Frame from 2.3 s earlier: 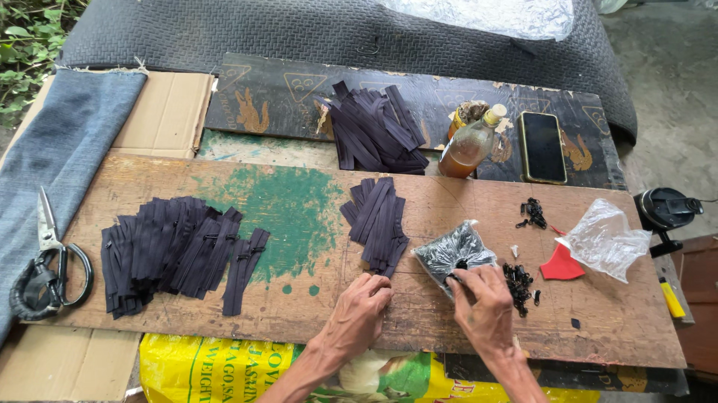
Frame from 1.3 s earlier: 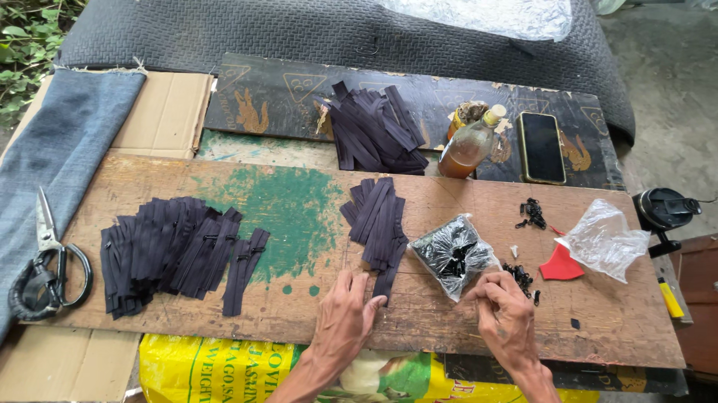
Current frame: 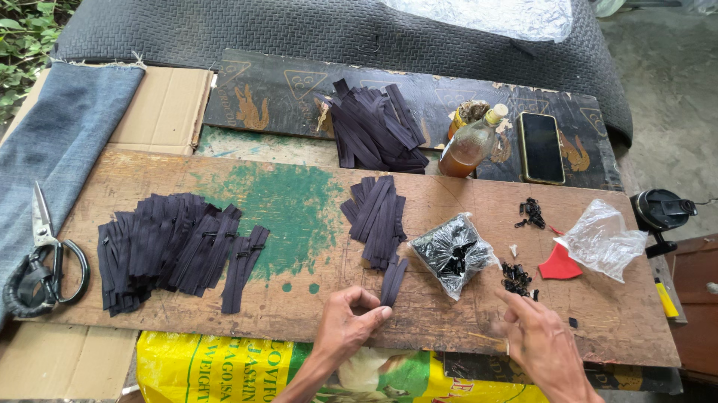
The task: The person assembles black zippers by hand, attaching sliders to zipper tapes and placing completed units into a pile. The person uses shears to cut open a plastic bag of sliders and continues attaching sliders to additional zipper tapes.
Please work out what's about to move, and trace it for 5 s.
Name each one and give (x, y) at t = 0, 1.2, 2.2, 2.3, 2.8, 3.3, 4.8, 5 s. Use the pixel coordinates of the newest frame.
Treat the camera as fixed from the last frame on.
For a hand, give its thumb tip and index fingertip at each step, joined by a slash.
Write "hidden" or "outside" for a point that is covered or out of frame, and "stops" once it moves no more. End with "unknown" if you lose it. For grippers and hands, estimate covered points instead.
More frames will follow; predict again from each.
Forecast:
black zipper tape: (394, 281) (394, 318) (405, 323) (409, 320) (408, 347) (386, 358) (407, 336) (406, 337)
small black zipper slider: hidden hidden (420, 294) (422, 295) (418, 307) (414, 320) (421, 303) (421, 304)
left hand: (388, 309)/(380, 307) (393, 296)/(396, 296) (407, 314)/(408, 310) (412, 319)/(414, 314) (413, 329)/(418, 324) (399, 315)/(408, 317) (413, 309)/(416, 312) (413, 310)/(417, 314)
right hand: (506, 321)/(499, 303) (458, 280)/(452, 275) (436, 294)/(432, 279) (435, 295)/(432, 281) (421, 314)/(418, 306) (421, 317)/(421, 311) (433, 302)/(428, 293) (432, 304)/(427, 296)

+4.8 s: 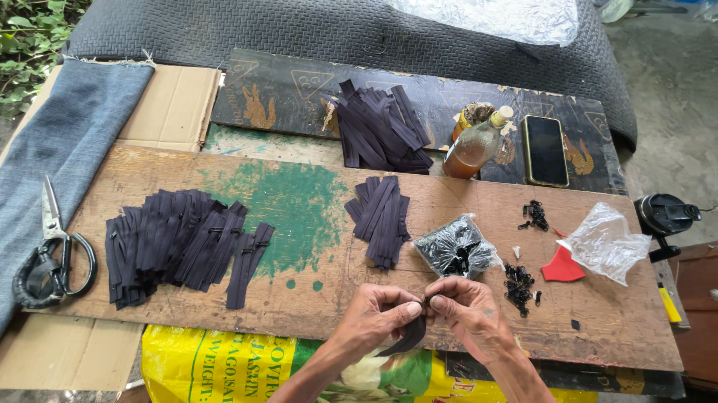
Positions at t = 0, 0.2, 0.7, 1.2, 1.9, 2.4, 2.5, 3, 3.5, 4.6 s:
black zipper tape: (412, 335) (411, 335) (408, 336) (404, 321) (418, 315) (417, 318) (417, 318) (418, 318) (414, 321) (409, 330)
small black zipper slider: (426, 302) (426, 303) (424, 305) (412, 287) (415, 290) (418, 295) (417, 295) (419, 293) (416, 298) (422, 297)
left hand: (418, 307)/(422, 311) (418, 309)/(422, 313) (417, 308)/(422, 313) (407, 291)/(411, 296) (411, 296)/(412, 302) (413, 305)/(413, 309) (413, 305)/(413, 309) (414, 306)/(412, 311) (413, 305)/(413, 307) (415, 302)/(417, 307)
right hand: (438, 301)/(433, 292) (437, 303)/(432, 296) (430, 308)/(425, 302) (437, 287)/(428, 269) (431, 304)/(427, 273) (430, 314)/(426, 279) (430, 315)/(426, 279) (429, 311)/(422, 281) (425, 305)/(421, 294) (436, 297)/(430, 287)

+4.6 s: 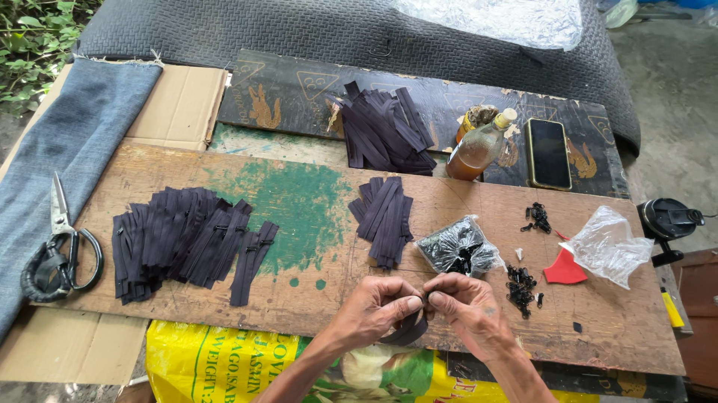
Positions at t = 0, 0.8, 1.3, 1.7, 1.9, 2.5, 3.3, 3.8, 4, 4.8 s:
black zipper tape: (412, 330) (412, 334) (412, 332) (409, 315) (415, 315) (419, 320) stops
small black zipper slider: (425, 298) (425, 300) (424, 297) (415, 279) (419, 282) (423, 297) (422, 298) (420, 301) hidden hidden
left hand: (418, 302)/(420, 307) (418, 306)/(420, 310) (418, 303)/(421, 306) (410, 287)/(413, 290) (412, 290)/(414, 293) (413, 304)/(415, 310) (415, 309)/(411, 315) (415, 309)/(416, 315) (416, 308)/(418, 311) (413, 304)/(420, 306)
right hand: (439, 298)/(433, 287) (433, 301)/(430, 295) (429, 302)/(426, 296) (438, 292)/(429, 271) (427, 298)/(426, 276) (430, 318)/(429, 274) (429, 316)/(428, 288) (427, 317)/(428, 303) (430, 319)/(426, 310) (432, 313)/(427, 296)

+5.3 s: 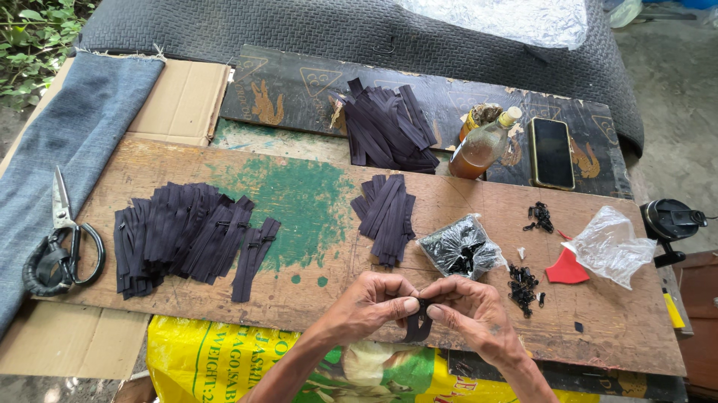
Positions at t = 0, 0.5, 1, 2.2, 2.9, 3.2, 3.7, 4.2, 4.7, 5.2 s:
black zipper tape: (418, 324) (419, 324) (415, 322) (413, 314) (412, 316) (417, 316) (410, 313) (420, 305) (427, 310) (421, 299)
left hand: (415, 304)/(420, 306) (417, 302)/(421, 303) (417, 298)/(416, 300) (412, 295)/(413, 298) (414, 283)/(412, 293) (417, 282)/(417, 293) (414, 274)/(413, 287) (412, 282)/(415, 274) (423, 310)/(429, 269) (417, 271)/(420, 280)
right hand: (433, 313)/(426, 295) (430, 310)/(426, 298) (426, 301)/(424, 297) (428, 311)/(433, 298) (425, 301)/(424, 298) (429, 300)/(424, 296) (424, 300)/(421, 298) (425, 296)/(423, 293) (435, 274)/(435, 272) (432, 280)/(434, 278)

